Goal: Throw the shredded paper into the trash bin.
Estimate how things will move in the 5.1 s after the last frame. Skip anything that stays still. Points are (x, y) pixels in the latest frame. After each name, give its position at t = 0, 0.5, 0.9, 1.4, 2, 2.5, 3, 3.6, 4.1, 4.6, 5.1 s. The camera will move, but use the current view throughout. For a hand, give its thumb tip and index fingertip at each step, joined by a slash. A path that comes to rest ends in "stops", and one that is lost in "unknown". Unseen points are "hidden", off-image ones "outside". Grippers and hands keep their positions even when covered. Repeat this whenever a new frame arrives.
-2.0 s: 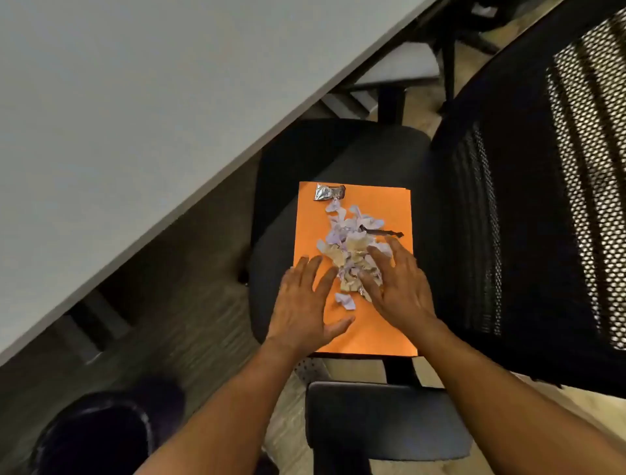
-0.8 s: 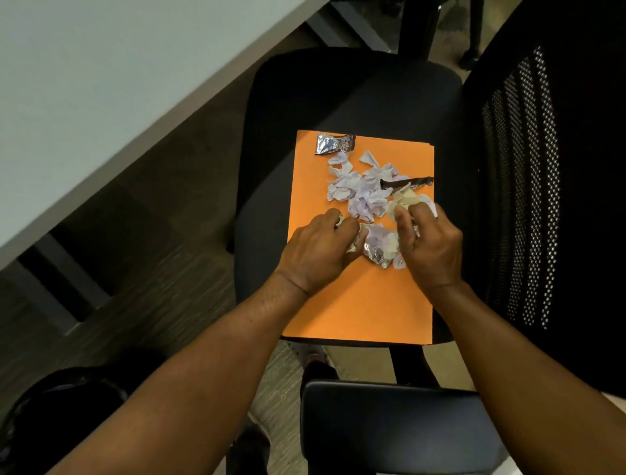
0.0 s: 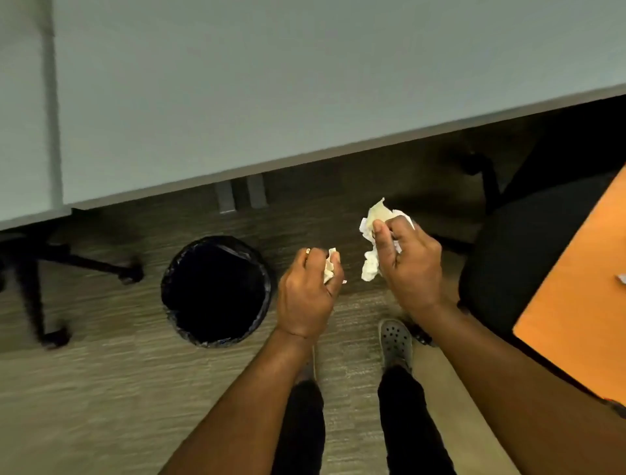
cream paper scraps: (329, 266) (202, 294) (226, 300) (243, 302) (243, 302) hidden hidden hidden hidden hidden hidden
cream and white paper scraps: (379, 227) (237, 269) (243, 287) (248, 284) (248, 284) hidden hidden hidden hidden hidden hidden
white paper scraps with foil: outside outside outside outside outside outside outside outside outside outside (348, 220)
white paper scraps with wrapper: outside outside outside outside outside outside outside outside (597, 255) (538, 228) (287, 252)
left hand: (332, 252)/(323, 263) (185, 287)/(183, 294) (210, 303)/(192, 294) (212, 300)/(199, 286) (353, 258)/(337, 225) (557, 283)/(572, 213) outside outside outside/(625, 256) (600, 211)/(572, 231) (287, 236)/(285, 259)
right hand: (382, 222)/(385, 238) (213, 269)/(224, 275) (223, 300)/(225, 283) (224, 300)/(229, 274) (358, 254)/(372, 221) outside outside outside outside outside (341, 220)/(354, 224)

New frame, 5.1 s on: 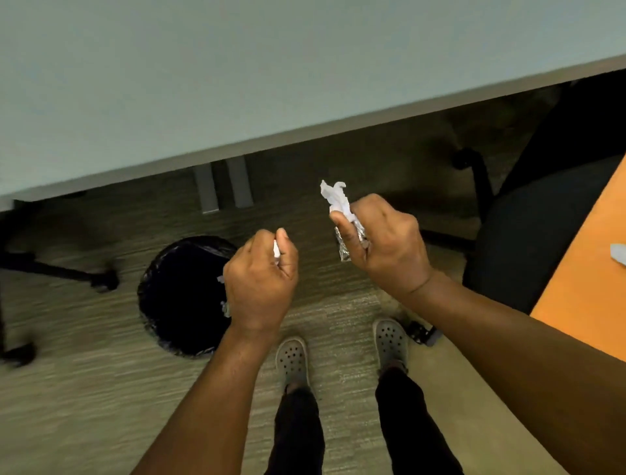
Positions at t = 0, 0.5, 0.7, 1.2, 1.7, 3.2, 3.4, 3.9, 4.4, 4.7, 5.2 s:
white paper scraps with foil: (341, 214) (217, 270) (208, 279) (228, 288) stops
white paper scraps with wrapper: (276, 251) (175, 300) (187, 290) (221, 301) (221, 301) hidden hidden hidden hidden hidden hidden
small white paper scraps: hidden hidden hidden hidden hidden (611, 236) (576, 255) (606, 246) (440, 201) (291, 234) (224, 277)
small white paper scraps: (618, 254) hidden hidden hidden hidden (625, 278) (523, 249) (415, 254) (298, 260) (224, 263) hidden
left hand: (276, 231)/(275, 257) (143, 294)/(152, 309) (143, 298)/(161, 301) (171, 323)/(157, 306) (194, 310)/(184, 292) outside (624, 259)/(618, 253) outside/(595, 264) (414, 178)/(419, 219) (223, 231)/(229, 269) (141, 293)/(160, 305)
right hand: (338, 210)/(352, 215) (172, 282)/(190, 280) (164, 295)/(181, 287) (184, 314)/(190, 286) (202, 305)/(220, 272) outside outside outside (484, 203)/(492, 219) (280, 248)/(294, 253) (174, 304)/(187, 287)

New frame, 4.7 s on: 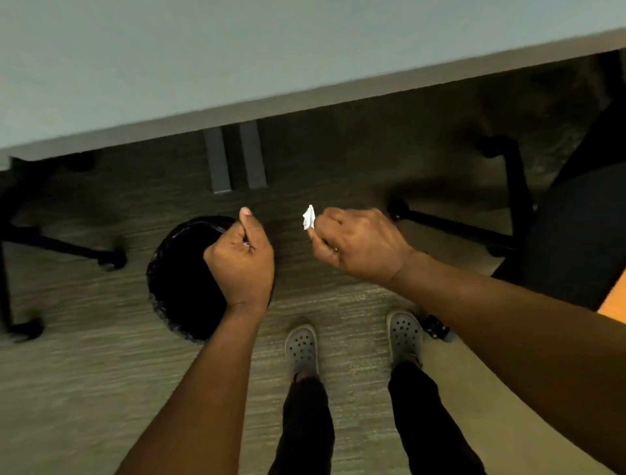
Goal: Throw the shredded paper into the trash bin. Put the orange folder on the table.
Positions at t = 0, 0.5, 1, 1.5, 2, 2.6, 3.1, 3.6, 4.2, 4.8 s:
small white paper scraps: (309, 217) (237, 260) (237, 267) (237, 267) (237, 267) hidden hidden hidden hidden hidden
orange folder: (616, 302) (616, 302) (616, 302) (616, 302) (616, 302) outside outside outside hidden outside
left hand: (247, 208)/(254, 251) (152, 274)/(171, 287) (182, 311)/(165, 295) (213, 291)/(202, 269) (455, 262)/(432, 219) outside/(609, 239) outside unknown
right hand: (312, 230)/(325, 237) (187, 286)/(200, 270) (194, 305)/(196, 271) (224, 286)/(243, 254) (510, 230)/(527, 199) outside outside unknown

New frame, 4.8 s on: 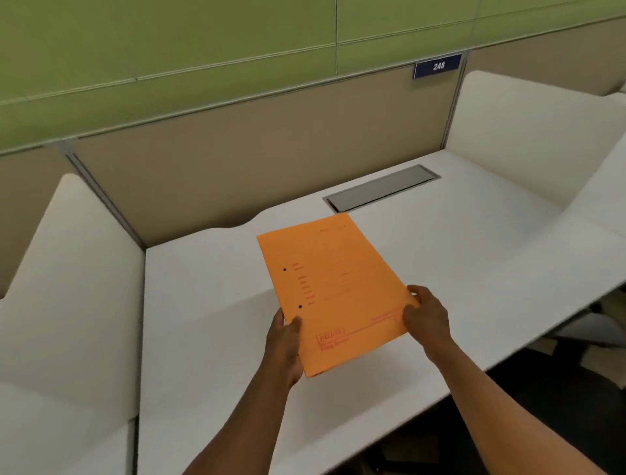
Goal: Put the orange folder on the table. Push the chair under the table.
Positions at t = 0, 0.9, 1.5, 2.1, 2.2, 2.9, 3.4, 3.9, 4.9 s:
orange folder: (333, 288) (304, 236) (306, 231) stops
black mesh-back office chair: (558, 411) (558, 411) (558, 411) (558, 411) (558, 411) (558, 411) (558, 411) (558, 411) outside
left hand: (299, 319)/(302, 303) (287, 255)/(276, 248) (288, 262)/(277, 253) (298, 320)/(280, 299) (301, 347)/(283, 322) outside/(359, 429) outside outside unknown
right hand: (413, 311)/(409, 289) (339, 244)/(350, 235) (333, 256)/(346, 241) (333, 317)/(344, 282) (340, 346)/(353, 306) outside/(459, 428) outside outside outside

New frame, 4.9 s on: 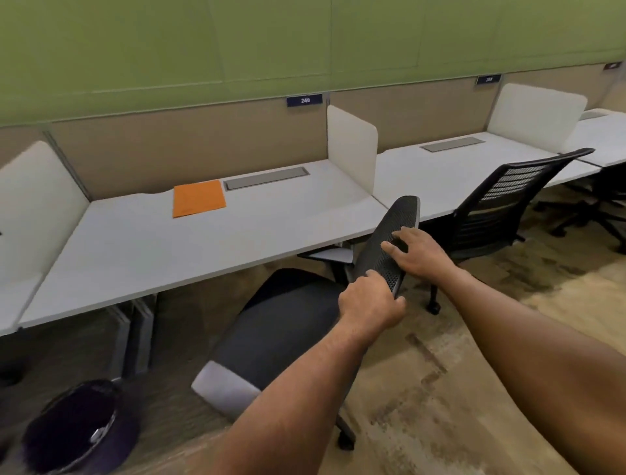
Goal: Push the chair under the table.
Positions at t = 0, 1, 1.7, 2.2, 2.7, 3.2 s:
black mesh-back office chair: (337, 318) (288, 368) (216, 367) (201, 311) (200, 271) (192, 260)
left hand: (403, 295)/(372, 280) (226, 373)/(230, 343) (148, 315)/(144, 323) (129, 266)/(118, 298) (126, 236)/(114, 264) (125, 226)/(115, 250)
right hand: (382, 244)/(394, 234) (357, 262)/(362, 255) (285, 266)/(315, 287) (250, 231)/(274, 253) (236, 207)/(256, 226) (230, 197)/(249, 216)

